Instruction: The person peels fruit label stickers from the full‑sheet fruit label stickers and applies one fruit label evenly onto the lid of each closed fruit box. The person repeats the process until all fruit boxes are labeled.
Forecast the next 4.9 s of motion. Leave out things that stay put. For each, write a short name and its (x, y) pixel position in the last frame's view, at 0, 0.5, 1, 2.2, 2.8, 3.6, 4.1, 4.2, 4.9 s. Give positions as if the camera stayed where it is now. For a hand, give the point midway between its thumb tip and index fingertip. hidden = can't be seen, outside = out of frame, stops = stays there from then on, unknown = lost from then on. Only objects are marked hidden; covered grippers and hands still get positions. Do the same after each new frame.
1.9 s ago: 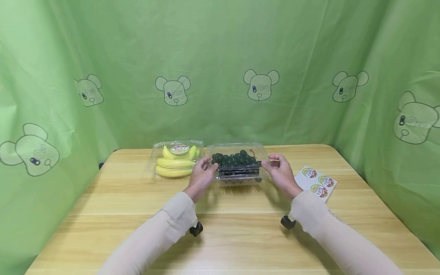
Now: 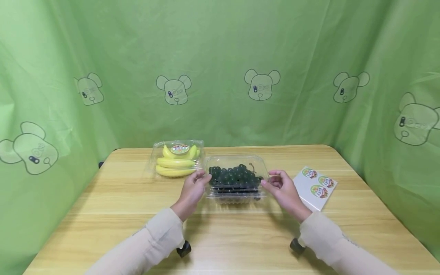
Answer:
left hand: (219, 172) (219, 173) (220, 174) (220, 177) (220, 178) (220, 180) stops
right hand: (275, 176) (275, 177) (275, 179) (275, 182) (275, 183) (274, 184) (276, 184) (277, 183) (293, 177)

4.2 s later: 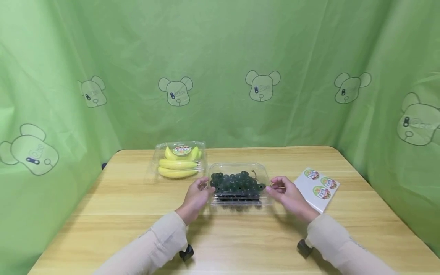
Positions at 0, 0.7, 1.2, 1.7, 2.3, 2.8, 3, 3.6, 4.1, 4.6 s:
right hand: (279, 184) (295, 178) (304, 180) (312, 179) (319, 180) (323, 184) (325, 184) (326, 192) (326, 196) (326, 198)

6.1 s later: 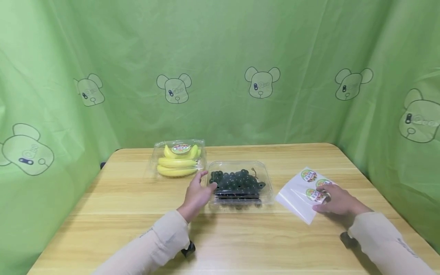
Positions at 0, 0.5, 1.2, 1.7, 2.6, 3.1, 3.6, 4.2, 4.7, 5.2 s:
white sheet of fruit labels: (307, 194) (309, 194) (310, 196) (309, 193) (309, 190) (307, 187) stops
oval colorful fruit label sticker: (316, 195) (317, 194) (319, 196) (318, 192) (319, 187) (317, 183) (316, 183) (317, 185) (315, 188) (316, 191)
left hand: (222, 175) (230, 168) (245, 168) (253, 168) (298, 183) (309, 195) (314, 195) (312, 192) (310, 188) (312, 191)
right hand: (325, 197) (326, 196) (329, 196) (328, 194) (332, 189) (329, 186) (329, 186) (330, 189) (326, 196) (326, 196)

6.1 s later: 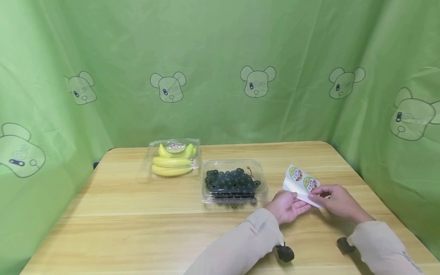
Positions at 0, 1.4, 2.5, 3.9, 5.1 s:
left hand: (308, 191) (309, 191) (308, 192) (301, 195) (299, 195)
right hand: (318, 195) (319, 194) (321, 190) (323, 190) (329, 187)

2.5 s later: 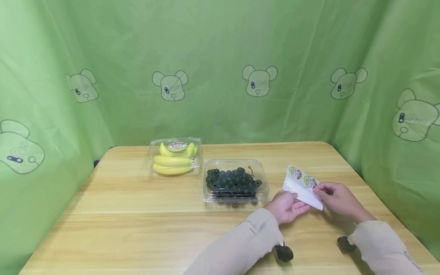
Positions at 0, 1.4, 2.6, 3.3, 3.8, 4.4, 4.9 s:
oval colorful fruit label sticker: (312, 186) (314, 189) (317, 191) (321, 190) (323, 189) (326, 187) (327, 186)
left hand: (309, 192) (302, 195) stops
right hand: (322, 190) (325, 190) (331, 187) (339, 185) (341, 183) (345, 181) (348, 181)

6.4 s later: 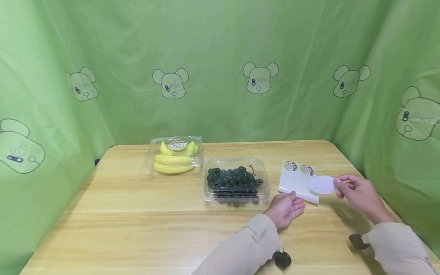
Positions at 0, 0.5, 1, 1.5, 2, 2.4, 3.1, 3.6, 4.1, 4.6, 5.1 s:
left hand: (307, 194) (312, 195) (318, 182) (323, 176) (320, 177) (318, 175) (321, 178) (320, 177) (321, 179) (320, 178) (317, 176)
right hand: (344, 180) (346, 181) (346, 180) (343, 182) (341, 183) (343, 177) (335, 185) stops

